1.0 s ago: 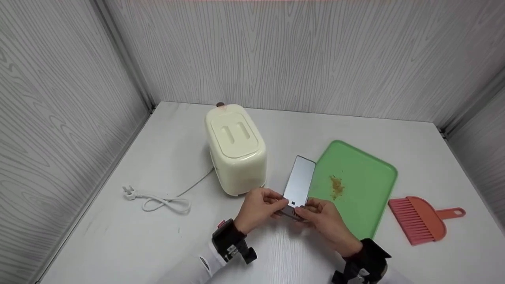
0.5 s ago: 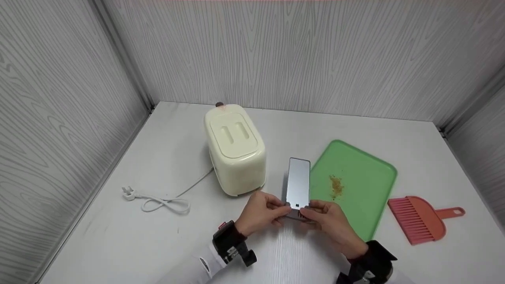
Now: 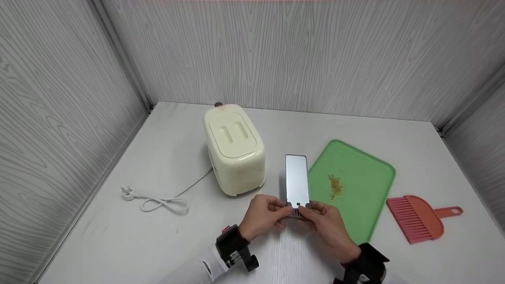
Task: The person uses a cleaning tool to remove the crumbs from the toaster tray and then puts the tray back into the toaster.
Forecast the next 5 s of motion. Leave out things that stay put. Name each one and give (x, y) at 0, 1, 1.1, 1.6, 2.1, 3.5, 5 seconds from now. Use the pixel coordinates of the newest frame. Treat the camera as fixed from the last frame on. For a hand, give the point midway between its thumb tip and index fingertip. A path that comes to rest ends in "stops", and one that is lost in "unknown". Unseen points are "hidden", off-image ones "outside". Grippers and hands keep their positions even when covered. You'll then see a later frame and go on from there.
metal crumb tray with gray handle: (297, 185) (285, 210) (283, 214) (272, 220) (264, 220) (258, 216) (254, 206)
left hand: (288, 206) (260, 177) (255, 171) (247, 157) stops
right hand: (298, 203) (290, 226) (288, 230) (280, 237) (271, 237) (263, 230) (255, 209)

